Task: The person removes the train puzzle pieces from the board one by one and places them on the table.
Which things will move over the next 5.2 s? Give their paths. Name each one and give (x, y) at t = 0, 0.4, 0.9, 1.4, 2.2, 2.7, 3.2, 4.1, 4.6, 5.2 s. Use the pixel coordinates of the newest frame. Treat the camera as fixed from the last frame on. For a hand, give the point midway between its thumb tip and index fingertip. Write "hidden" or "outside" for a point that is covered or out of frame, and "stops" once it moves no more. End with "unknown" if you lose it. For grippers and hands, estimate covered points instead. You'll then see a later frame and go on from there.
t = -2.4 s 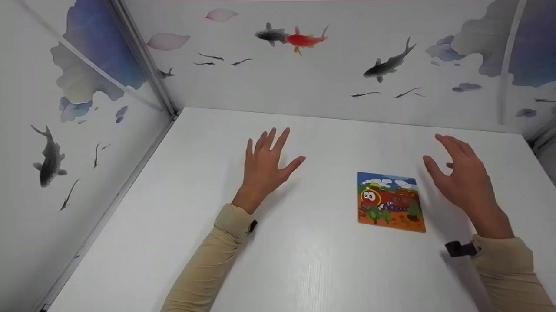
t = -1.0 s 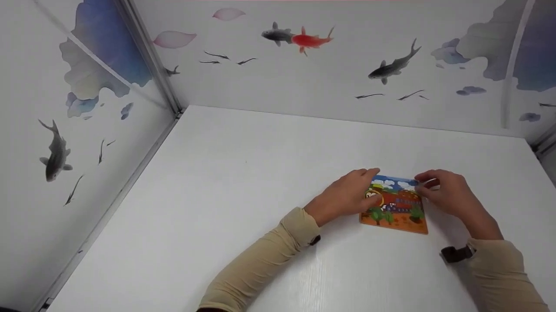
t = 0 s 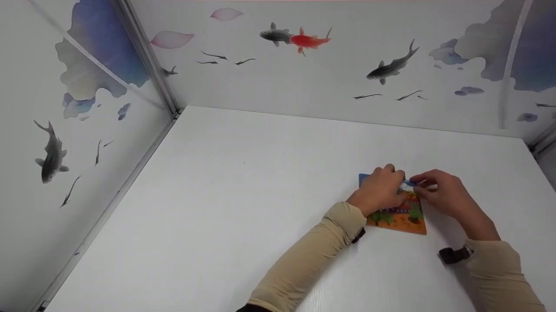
puzzle piece with white cloud and red-orange tab: (408, 189) (408, 189) (408, 189) (408, 189) (412, 190) (408, 188) (410, 189) (410, 172) (383, 166) (354, 171)
left hand: (407, 189) (412, 192) (413, 192) (413, 192) (415, 193) (409, 190) (410, 192) (409, 173) (384, 167) (356, 173)
right hand: (415, 186) (415, 187) (418, 184) (420, 184) (420, 184) (420, 185) (421, 184) (409, 189) stops

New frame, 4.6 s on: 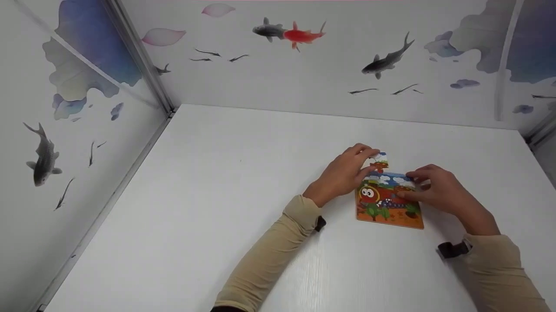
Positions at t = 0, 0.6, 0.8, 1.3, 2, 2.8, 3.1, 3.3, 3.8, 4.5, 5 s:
puzzle piece with white cloud and red-orange tab: (379, 161) (350, 166) (344, 173) stops
left hand: (380, 162) (352, 168) (347, 172) (345, 177) (345, 176) (346, 174) (357, 170) (370, 177) (389, 187) stops

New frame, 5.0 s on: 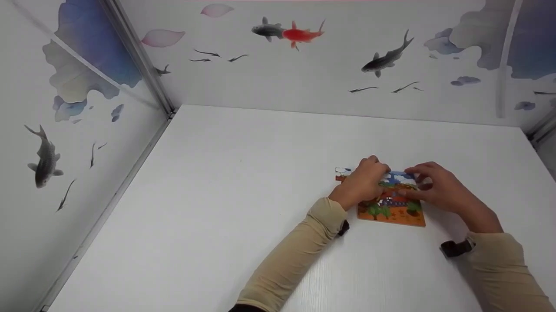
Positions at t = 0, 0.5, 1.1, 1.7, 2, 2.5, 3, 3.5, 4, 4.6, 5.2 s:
puzzle piece with clouds, blue sky and greenery: (390, 179) (389, 178) (388, 178) (388, 178) (388, 178) (390, 179) (391, 177) (387, 170) (365, 168) (338, 165) (325, 171)
left hand: (389, 182) (389, 183) (388, 180) (390, 182) (390, 182) (392, 186) (393, 181) (395, 173) (369, 170) (341, 167) (327, 171)

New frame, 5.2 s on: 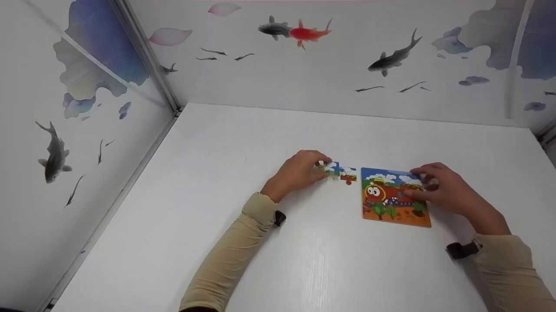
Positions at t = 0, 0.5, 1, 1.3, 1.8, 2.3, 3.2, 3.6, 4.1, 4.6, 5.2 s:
left hand: (332, 170) (328, 172) (329, 171) (333, 168) (356, 180) (381, 184) (380, 180) (382, 179) (383, 181) (382, 185) (383, 176)

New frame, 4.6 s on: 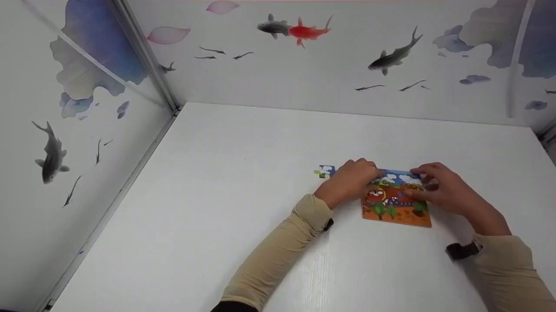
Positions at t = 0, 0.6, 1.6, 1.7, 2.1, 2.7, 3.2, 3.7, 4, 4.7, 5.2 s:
puzzle piece with blue corner and yellow train chimney: (376, 177) (372, 172) (353, 159) (351, 158) (341, 156) (319, 159) (311, 171) stops
left hand: (383, 184) (383, 175) (356, 163) (353, 162) (346, 160) (324, 164) (314, 175) (311, 174) (311, 173) (314, 165) (347, 176)

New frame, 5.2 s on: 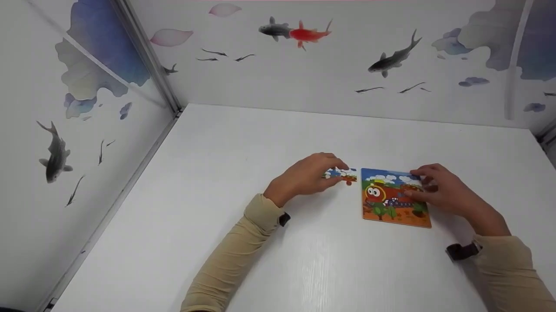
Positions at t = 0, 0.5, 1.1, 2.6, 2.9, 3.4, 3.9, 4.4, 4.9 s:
left hand: (348, 177) (380, 191) (397, 196) (417, 199) (418, 197) (418, 199) (420, 201) (419, 200) (417, 209)

